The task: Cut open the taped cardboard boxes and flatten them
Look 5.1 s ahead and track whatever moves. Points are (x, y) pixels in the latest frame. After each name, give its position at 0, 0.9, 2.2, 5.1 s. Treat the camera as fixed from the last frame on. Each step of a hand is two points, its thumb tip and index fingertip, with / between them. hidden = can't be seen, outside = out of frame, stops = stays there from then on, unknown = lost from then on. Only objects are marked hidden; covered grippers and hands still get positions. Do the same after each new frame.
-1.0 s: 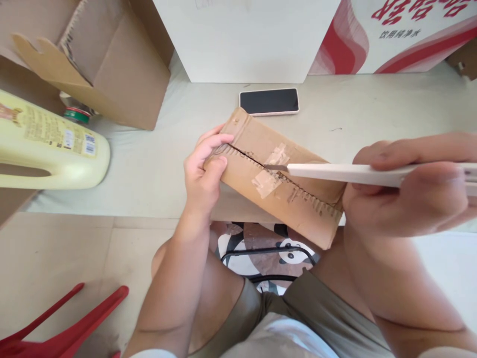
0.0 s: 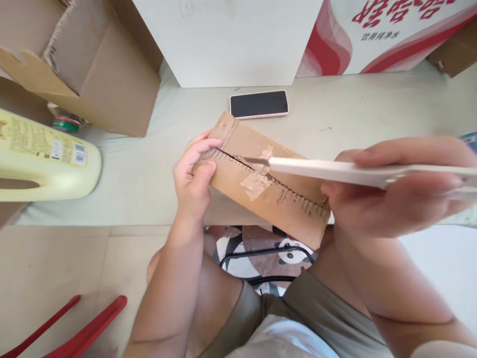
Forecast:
small taped brown cardboard box: (265, 179) (267, 179) (267, 178) (255, 175)
white utility knife: (373, 174) (381, 166) (370, 172) (377, 175)
right hand: (347, 166)/(319, 169) (362, 171)/(380, 168) (346, 186)/(356, 178) (375, 172)/(378, 185)

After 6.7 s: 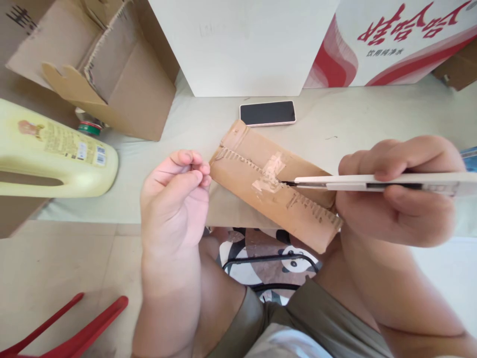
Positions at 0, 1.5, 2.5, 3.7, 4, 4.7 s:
small taped brown cardboard box: (274, 185) (279, 183) (278, 182) (212, 151) (243, 141) (256, 141)
white utility knife: (384, 183) (353, 134) (350, 132) (351, 145) stops
left hand: (211, 170)/(191, 167) (250, 190)/(247, 208) (281, 210)/(273, 227) (145, 139)/(214, 157) (201, 141)/(210, 151) (198, 154)/(199, 153)
right hand: (372, 192)/(385, 189) (326, 150)/(334, 142) (326, 148)/(332, 144) (261, 199)/(266, 175) (281, 195)/(299, 160) (324, 151)/(296, 147)

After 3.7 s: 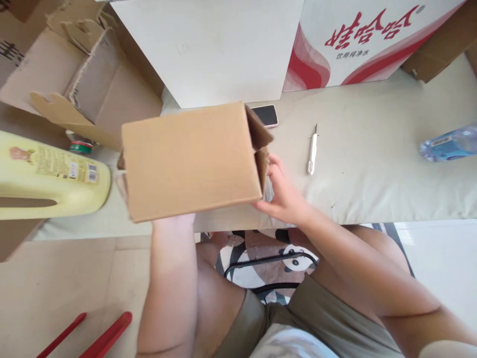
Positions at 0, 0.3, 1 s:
small taped brown cardboard box: (195, 161) (223, 150) (237, 148)
left hand: (124, 159)/(198, 167) (182, 154)/(193, 162) (184, 165)/(185, 163)
right hand: (248, 203)/(250, 179) (260, 197)/(278, 162) (296, 153)/(276, 151)

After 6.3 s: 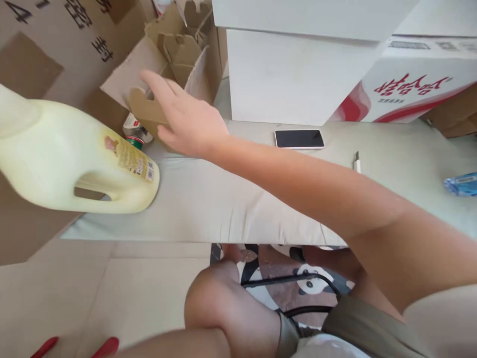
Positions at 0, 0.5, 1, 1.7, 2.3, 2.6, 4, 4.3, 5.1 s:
brown cardboard box with tabbed flaps: (160, 87) (205, 105) (338, 179) (326, 185) (303, 143) (324, 134) (306, 178) (346, 173) (331, 174)
white utility knife: (358, 165) (358, 165) (358, 165) (358, 165) (358, 165) (358, 165) (362, 168) (356, 167) outside
right hand: (171, 126)/(150, 94) (231, 130)/(224, 116) (395, 185)/(378, 187) (379, 197)/(357, 188) (350, 194)/(319, 178) (378, 195)/(356, 161) (352, 177)/(351, 165) (354, 180)/(339, 172) outside/(437, 176)

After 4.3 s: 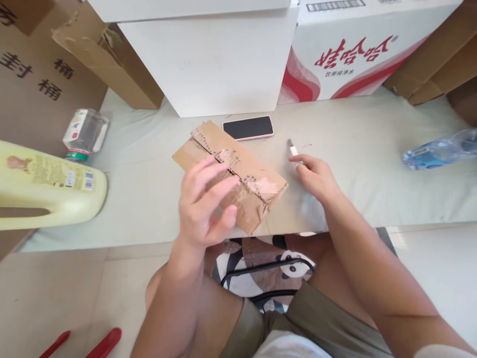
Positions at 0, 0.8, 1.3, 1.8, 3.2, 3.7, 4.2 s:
white utility knife: (296, 157) (318, 172) (317, 214) (288, 235) (354, 219) (295, 160) (300, 147)
left hand: (235, 205)/(245, 182) (236, 199)/(243, 195) (229, 198)/(236, 201) (231, 196)/(238, 201) (232, 194)/(237, 200) (231, 194)/(238, 199) (222, 193)/(228, 175)
right hand: (296, 171)/(287, 162) (341, 165)/(305, 170) (286, 200)/(286, 214) (267, 216)/(271, 230) (328, 218)/(316, 225) (297, 173)/(291, 154) (271, 176)/(257, 183)

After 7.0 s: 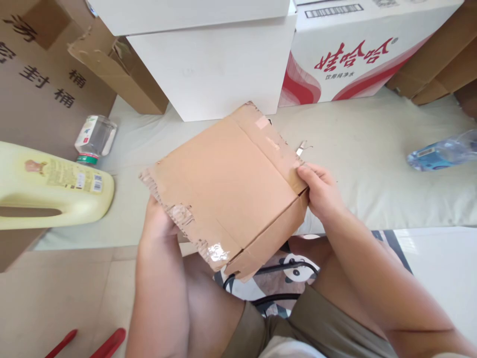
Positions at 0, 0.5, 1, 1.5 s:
brown cardboard box with tabbed flaps: (227, 189) (198, 159) (210, 158) (224, 170)
right hand: (294, 166)/(295, 181) (286, 172)/(289, 158) (277, 176)/(279, 184) (284, 191)/(283, 202)

